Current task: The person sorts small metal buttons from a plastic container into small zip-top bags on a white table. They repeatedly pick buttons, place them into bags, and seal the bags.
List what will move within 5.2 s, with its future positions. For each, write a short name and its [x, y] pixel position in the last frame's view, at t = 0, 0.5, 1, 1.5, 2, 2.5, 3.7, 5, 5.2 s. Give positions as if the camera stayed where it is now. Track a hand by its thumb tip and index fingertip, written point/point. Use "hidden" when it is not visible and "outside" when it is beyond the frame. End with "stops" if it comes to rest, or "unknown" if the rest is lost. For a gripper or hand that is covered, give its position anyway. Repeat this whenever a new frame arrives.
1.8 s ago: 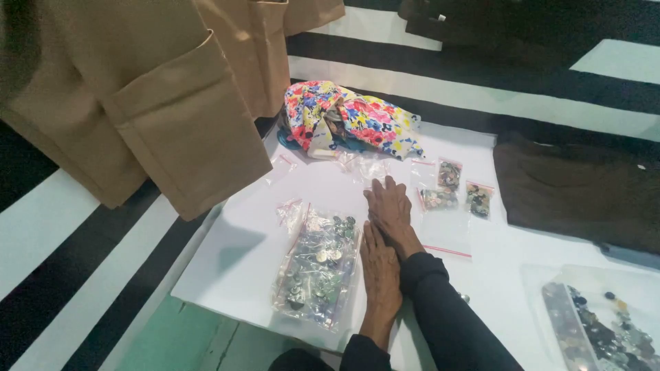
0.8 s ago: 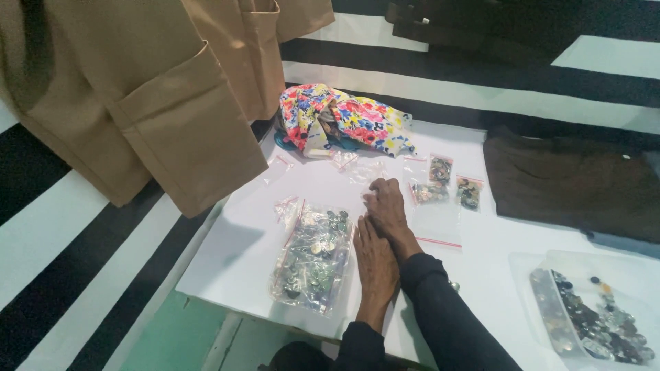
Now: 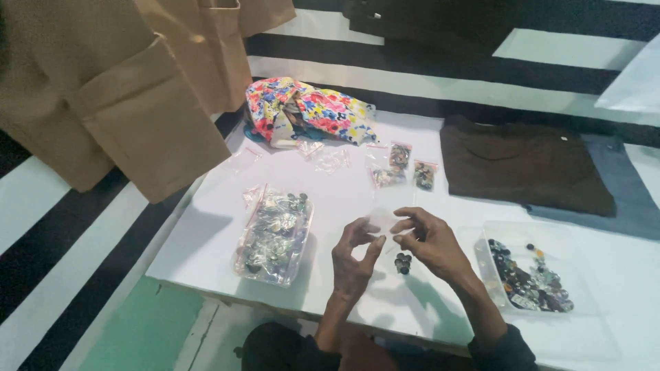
small clear zip-top bag: [382, 223] [406, 253] [408, 262] [405, 258] [402, 276] [412, 288] [405, 306] [376, 263] [380, 261]
left hand: [384, 237]/[369, 218] [392, 251]/[393, 251] [395, 260]/[385, 245] [414, 277]/[409, 268] [396, 284]/[399, 269] [415, 313]/[421, 289] [383, 332]/[398, 303] [366, 272]/[374, 264] [368, 267]/[375, 264]
right hand: [397, 238]/[395, 212] [422, 262]/[415, 258] [424, 269]/[424, 270] [421, 287]/[420, 254] [426, 296]/[407, 278] [433, 309]/[420, 295] [436, 326]/[416, 311] [408, 268]/[406, 255] [411, 268]/[410, 257]

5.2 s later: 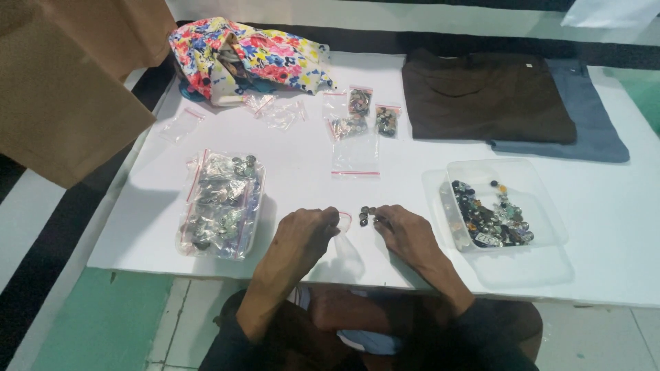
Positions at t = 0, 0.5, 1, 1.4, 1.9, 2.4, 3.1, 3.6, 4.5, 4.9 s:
small bunch of dark metal buttons: [367, 214] [363, 217] [364, 214] [364, 212] [370, 208] [365, 219] [356, 203] [352, 217] [345, 241] [342, 241]
left hand: [330, 231]/[336, 227] [332, 224]/[339, 213] [339, 222]/[343, 209] [331, 223]/[335, 208] [336, 220]/[342, 204] [333, 216]/[336, 204] [332, 218]/[332, 212] [333, 216]/[332, 211] [342, 224]/[343, 222] [339, 219]/[339, 220]
right hand: [377, 225]/[376, 213] [369, 222]/[362, 208] [361, 218]/[351, 205] [377, 212]/[362, 208] [376, 203]/[367, 195] [368, 210]/[361, 196] [356, 207]/[351, 194] [343, 229]/[337, 206] [357, 222]/[349, 211] [350, 226]/[345, 199]

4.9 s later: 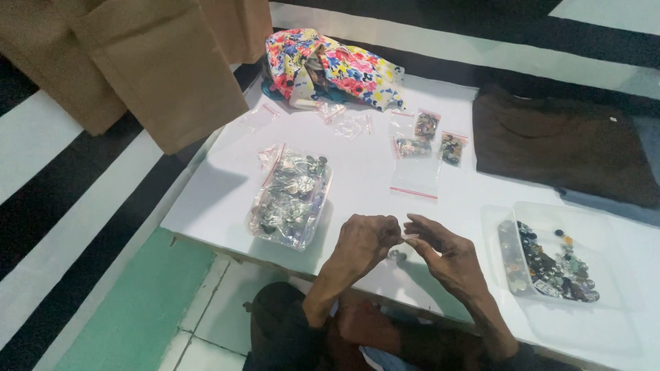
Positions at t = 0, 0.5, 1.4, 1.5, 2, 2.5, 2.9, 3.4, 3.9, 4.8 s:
small clear zip-top bag: [398, 248] [398, 233] [303, 163] [300, 164] [296, 169] [296, 169] [294, 167] stops
small bunch of dark metal buttons: [397, 256] [401, 243] [310, 164] [307, 165] hidden hidden hidden hidden hidden hidden
left hand: [399, 234]/[399, 234] [391, 223]/[388, 223] [283, 150]/[281, 150] [281, 153]/[279, 154] [280, 155]/[277, 142] [280, 157]/[277, 146] [276, 152]/[274, 142] [273, 150]/[270, 142] [269, 147]/[267, 136] [404, 198]/[409, 186]
right hand: [410, 242]/[409, 216] [407, 241]/[405, 230] [313, 152]/[319, 153] [308, 156]/[315, 156] [302, 191]/[303, 165] [303, 190]/[303, 163] [304, 188]/[304, 164] [305, 188]/[305, 163] [307, 188]/[307, 161] [428, 192]/[428, 181]

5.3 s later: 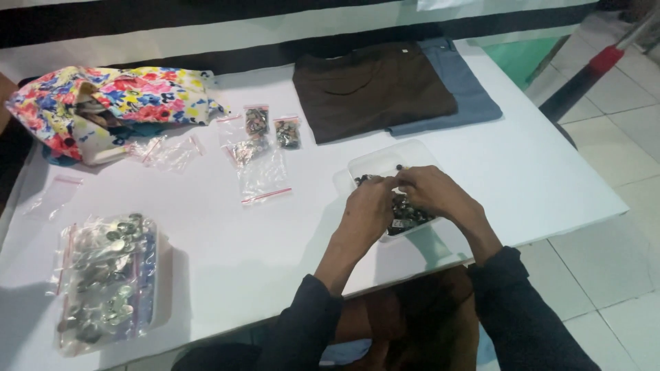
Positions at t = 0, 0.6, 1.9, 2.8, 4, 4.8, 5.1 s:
pair of dark round buttons: hidden hidden hidden [404, 176] [272, 232] stops
left hand: [389, 199]/[397, 186] [380, 207]/[384, 198] [379, 182]/[393, 165] [396, 182]/[402, 175] [266, 236]/[271, 231] stops
right hand: [404, 186]/[393, 184] [407, 195]/[399, 194] [414, 189]/[404, 188] [403, 187]/[398, 179] [277, 234]/[277, 226] stops

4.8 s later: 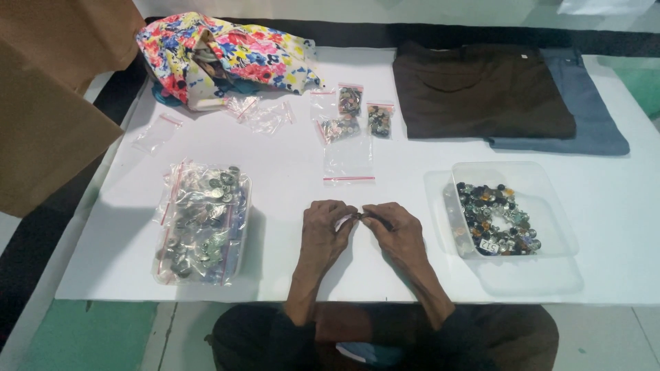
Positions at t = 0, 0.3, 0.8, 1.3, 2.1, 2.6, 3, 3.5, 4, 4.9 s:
pair of dark round buttons: [359, 215] [358, 215] [359, 217] [366, 216] [373, 217] stops
left hand: [353, 220]/[356, 213] [354, 219]/[356, 212] [357, 220]/[358, 213] [363, 219]/[359, 204] [489, 238]/[494, 230] [472, 245]/[473, 250] [491, 227]/[507, 204] [489, 218]/[499, 201] [487, 213]/[496, 208] [488, 216]/[497, 207]
right hand: [366, 218]/[364, 208] [366, 216]/[365, 209] [368, 218]/[367, 208] [380, 213]/[381, 201] [515, 222]/[514, 216] [507, 234]/[505, 225] [530, 204]/[516, 198] [520, 225]/[513, 222] [522, 215]/[511, 208] [518, 215]/[512, 215]

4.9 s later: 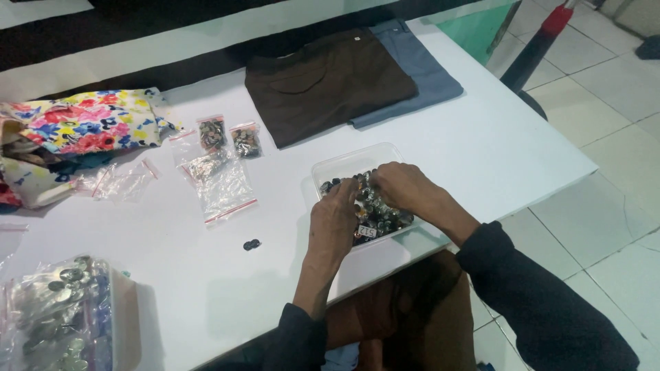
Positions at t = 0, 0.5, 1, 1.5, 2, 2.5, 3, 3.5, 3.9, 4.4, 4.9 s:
pair of dark round buttons: hidden hidden hidden [359, 178] [358, 182] [319, 213] [250, 254] stops
left hand: [350, 200]/[356, 189] [350, 197]/[356, 189] [346, 199]/[351, 191] [347, 195]/[351, 187] [349, 199]/[351, 190] [308, 224]/[312, 220] [245, 259]/[245, 253] [246, 265]/[244, 254] [249, 264]/[239, 252] [303, 246]/[301, 233] [342, 205]/[353, 194]
right hand: [381, 187]/[379, 188] [366, 200]/[367, 191] [368, 197]/[364, 191] [361, 175]/[358, 170] [360, 184]/[352, 175] [338, 211]/[325, 205] [258, 254]/[253, 248] [257, 257]/[260, 241] [262, 258]/[259, 239] [376, 198]/[364, 190] [373, 185]/[362, 178]

